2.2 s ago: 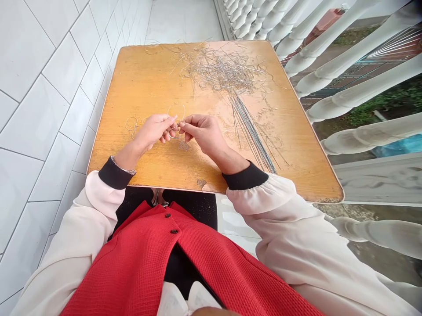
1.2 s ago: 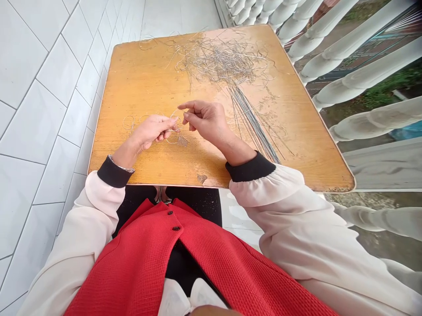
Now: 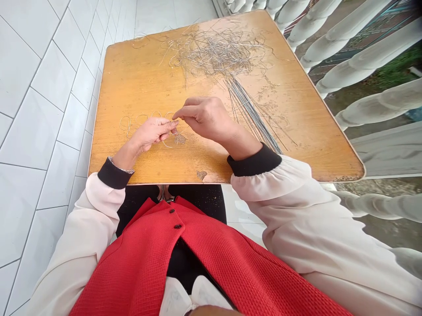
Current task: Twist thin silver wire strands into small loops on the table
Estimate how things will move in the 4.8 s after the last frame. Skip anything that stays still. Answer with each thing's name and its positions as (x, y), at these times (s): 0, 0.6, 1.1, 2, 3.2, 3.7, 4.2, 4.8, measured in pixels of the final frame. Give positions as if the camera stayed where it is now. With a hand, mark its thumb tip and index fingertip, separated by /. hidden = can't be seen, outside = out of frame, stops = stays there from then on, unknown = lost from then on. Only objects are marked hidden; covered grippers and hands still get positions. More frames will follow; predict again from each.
thin silver wire loop: (177, 126) (177, 126) (176, 113) (177, 112) (176, 118) (165, 110) (166, 111) (170, 111)
left hand: (181, 120)/(175, 136) (178, 126)/(178, 132) (175, 114)/(173, 124) (175, 120)/(176, 120) (173, 116)/(171, 122) (164, 100)/(164, 113) (165, 110)/(164, 118) (169, 101)/(170, 115)
right hand: (177, 117)/(173, 122) (177, 116)/(175, 116) (177, 101)/(181, 110) (179, 94)/(181, 107) (176, 96)/(178, 108) (166, 114)/(173, 120) (164, 115)/(170, 122) (165, 111)/(170, 122)

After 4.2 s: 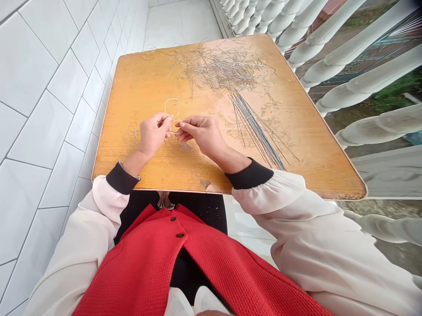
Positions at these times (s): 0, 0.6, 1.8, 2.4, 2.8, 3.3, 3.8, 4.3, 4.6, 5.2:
thin silver wire loop: (173, 119) (177, 119) (179, 124) (179, 119) (181, 119) (181, 121) (177, 119) (178, 118) (178, 119) (173, 122)
left hand: (172, 118)/(171, 125) (177, 110)/(177, 123) (177, 119)/(173, 132) (176, 119)/(174, 131) (176, 121)/(179, 128) (179, 122)/(180, 129) (178, 113)/(175, 124) (174, 117)/(175, 121) (174, 123)/(178, 124) (170, 105)/(171, 115)
right hand: (171, 123)/(176, 129) (172, 119)/(177, 130) (177, 119)/(178, 138) (171, 121)/(182, 133) (182, 112)/(186, 125) (184, 105)/(182, 112) (182, 111)/(181, 111) (176, 122)/(180, 127) stops

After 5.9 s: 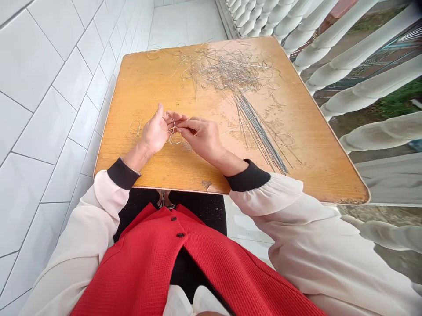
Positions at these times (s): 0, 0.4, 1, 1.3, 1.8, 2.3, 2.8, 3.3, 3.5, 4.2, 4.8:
thin silver wire loop: (175, 130) (172, 132) (179, 128) (178, 130) (177, 132) (176, 131) (176, 124) (177, 125) (179, 124) (178, 121) (177, 121)
left hand: (158, 97)/(176, 118) (159, 93)/(170, 123) (176, 132)/(184, 112) (175, 133)/(184, 115) (171, 129)/(181, 118) (176, 129)/(181, 117) (176, 116)/(175, 122) (174, 123)/(176, 126) (174, 125)/(180, 123) (175, 127)/(176, 126) (175, 124)/(173, 128)
right hand: (180, 128)/(172, 132) (175, 133)/(170, 136) (176, 129)/(185, 135) (174, 130)/(183, 138) (170, 132)/(181, 140) (170, 132)/(179, 139) (175, 128)/(177, 128) (176, 132)/(177, 126) (178, 132)/(178, 126) (178, 125)/(182, 123) (175, 123)/(180, 128)

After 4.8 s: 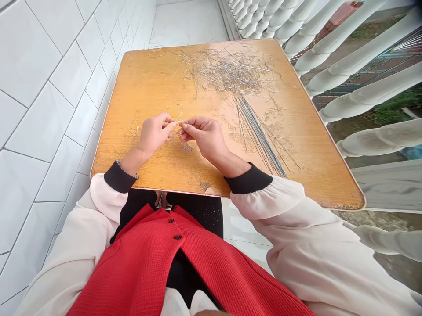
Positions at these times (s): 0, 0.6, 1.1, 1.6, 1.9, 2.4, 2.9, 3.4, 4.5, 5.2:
left hand: (175, 124)/(172, 128) (173, 122)/(177, 128) (176, 122)/(177, 126) (172, 122)/(173, 128) (172, 126)/(171, 130) (171, 127)/(170, 133) (170, 127)/(170, 132) (172, 129)/(174, 135) (173, 117)/(175, 119) (180, 113)/(181, 116)
right hand: (175, 123)/(180, 128) (176, 122)/(181, 128) (181, 120)/(182, 122) (180, 115)/(180, 123) (176, 120)/(178, 126) (177, 122)/(181, 128) (176, 122)/(179, 128) (179, 125)/(178, 130) (176, 124)/(180, 131) (176, 121)/(181, 130)

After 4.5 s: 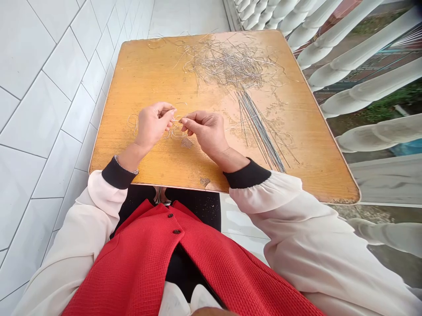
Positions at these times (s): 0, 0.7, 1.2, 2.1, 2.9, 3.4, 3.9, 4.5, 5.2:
thin silver wire loop: (177, 119) (181, 117) (179, 117) (182, 118) (186, 122) (186, 114) (189, 111) (189, 109) (183, 112)
left hand: (173, 111)/(175, 113) (180, 107)/(181, 110) (179, 107)/(177, 115) (182, 119)/(181, 122) (183, 127)/(183, 128) (180, 118)/(181, 124) (182, 109)/(183, 119) (181, 102)/(183, 118) (181, 108)/(178, 123)
right hand: (176, 119)/(180, 126) (177, 115)/(181, 124) (178, 121)/(180, 122) (179, 121)/(181, 125) (188, 104)/(186, 115) (193, 98)/(192, 111) (186, 101)/(188, 115) (186, 100)/(189, 114) (182, 108)/(185, 117)

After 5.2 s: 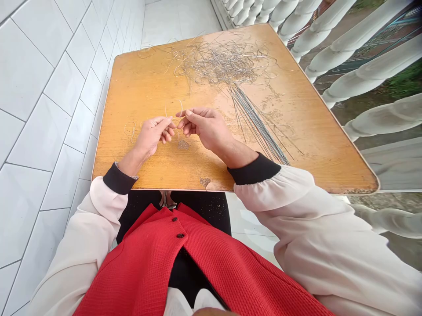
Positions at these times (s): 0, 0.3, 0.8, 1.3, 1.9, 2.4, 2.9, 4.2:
left hand: (174, 112)/(173, 127) (171, 107)/(170, 123) (173, 111)/(170, 125) (174, 114)/(173, 126) (171, 121)/(172, 131) (174, 121)/(173, 130) (173, 115)/(173, 124) (173, 111)/(171, 123)
right hand: (174, 113)/(178, 121) (173, 118)/(177, 125) (175, 124)/(181, 131) (174, 124)/(179, 131) (178, 129)/(172, 132) (179, 127)/(174, 131) (171, 123)/(179, 127) (170, 122)/(176, 128)

